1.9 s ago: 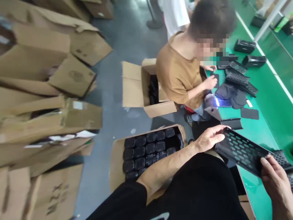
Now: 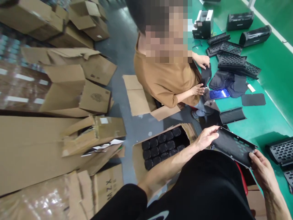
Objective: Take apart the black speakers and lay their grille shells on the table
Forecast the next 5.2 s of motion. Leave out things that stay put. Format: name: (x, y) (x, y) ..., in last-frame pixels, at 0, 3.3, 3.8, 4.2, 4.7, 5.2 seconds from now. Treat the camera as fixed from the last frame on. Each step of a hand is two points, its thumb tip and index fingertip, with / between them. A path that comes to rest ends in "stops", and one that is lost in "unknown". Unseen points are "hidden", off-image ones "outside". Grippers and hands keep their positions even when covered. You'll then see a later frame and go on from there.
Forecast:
black curved grille shell: (233, 147) (244, 125) (275, 127) outside hidden hidden
left hand: (221, 137)/(224, 131) (229, 110)/(257, 121) (267, 115)/(289, 133) outside outside outside

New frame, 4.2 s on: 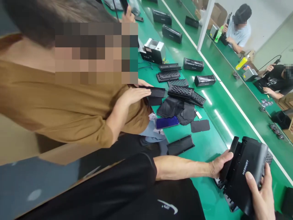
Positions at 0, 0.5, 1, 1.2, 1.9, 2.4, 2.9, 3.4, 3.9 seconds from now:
black speaker: hidden (239, 156) (242, 150) (249, 148) (270, 178) (255, 175) (241, 180) (246, 186) (242, 183)
left hand: (232, 155)/(242, 157) (235, 156)/(243, 155) (240, 151)/(239, 144) (241, 149)/(236, 138) (234, 154)/(243, 137) (218, 155)/(221, 142) (215, 166)/(219, 144) (220, 168)/(222, 148) (220, 170)/(221, 148)

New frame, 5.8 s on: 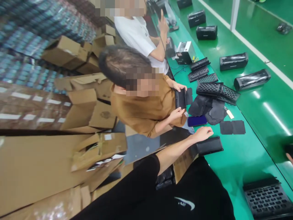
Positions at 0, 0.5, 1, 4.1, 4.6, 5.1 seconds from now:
black curved grille shell: (209, 146) (216, 147) (230, 142) (252, 196) hidden hidden
black speaker: (288, 152) outside stops
black speaker: hidden hidden hidden outside (286, 188) (287, 177)
left hand: (214, 133)/(213, 134) (216, 139)/(216, 141) (226, 128)/(232, 139) (262, 167)/(281, 193) (267, 176)/(285, 176) (275, 174)/(273, 152)

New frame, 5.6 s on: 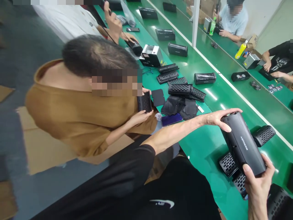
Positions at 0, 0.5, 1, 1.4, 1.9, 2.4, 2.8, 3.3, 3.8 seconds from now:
black speaker: (243, 144) (241, 146) (241, 146) (237, 152) (233, 154) (224, 153) (221, 154) (215, 146) (243, 125)
left hand: (230, 132)/(244, 112) (227, 132)/(230, 119) (224, 143)/(229, 129) (222, 149)/(225, 124) (219, 146)/(221, 126) (218, 132)/(216, 126) (216, 136)/(214, 131) (207, 124)/(208, 126) (193, 125)/(195, 126)
right hand: (244, 163)/(261, 155) (252, 160)/(259, 149) (231, 160)/(251, 143) (240, 168)/(259, 148) (240, 169)/(248, 158) (237, 165)/(241, 154) (232, 161)/(228, 159) (223, 158)/(218, 155) (245, 124)/(246, 126)

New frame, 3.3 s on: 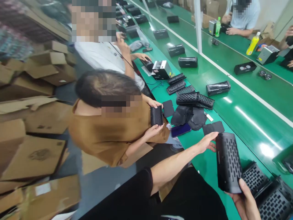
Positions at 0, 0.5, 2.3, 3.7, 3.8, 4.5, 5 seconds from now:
black speaker: (228, 162) (264, 134) outside outside hidden hidden hidden
left hand: (218, 135)/(219, 135) (204, 134)/(206, 134) (240, 163)/(236, 158) (224, 168)/(225, 160) (222, 170)/(224, 159) (221, 168)/(224, 160) (222, 164)/(224, 159)
right hand: (239, 179)/(232, 172) (267, 132)/(268, 134) outside unknown

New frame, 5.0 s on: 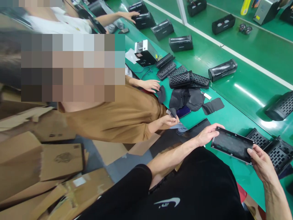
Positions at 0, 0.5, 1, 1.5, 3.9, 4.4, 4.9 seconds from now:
black curved grille shell: (233, 145) (232, 144) (231, 144) (231, 143) (195, 120) (214, 114) (239, 114)
black speaker: (281, 107) (281, 107) (281, 107) (281, 107) (236, 78) (279, 104) (266, 112)
left hand: (222, 134)/(224, 130) (222, 135)/(224, 129) (221, 133)/(223, 128) (222, 132)/(223, 127) (188, 109)/(207, 115) (204, 102)/(225, 108) (235, 107)/(251, 110)
right hand: (247, 149)/(248, 147) (243, 153)/(246, 149) (245, 152)/(246, 148) (245, 151)/(247, 148) (234, 74)/(231, 77) outside/(276, 92) (254, 123)/(281, 98)

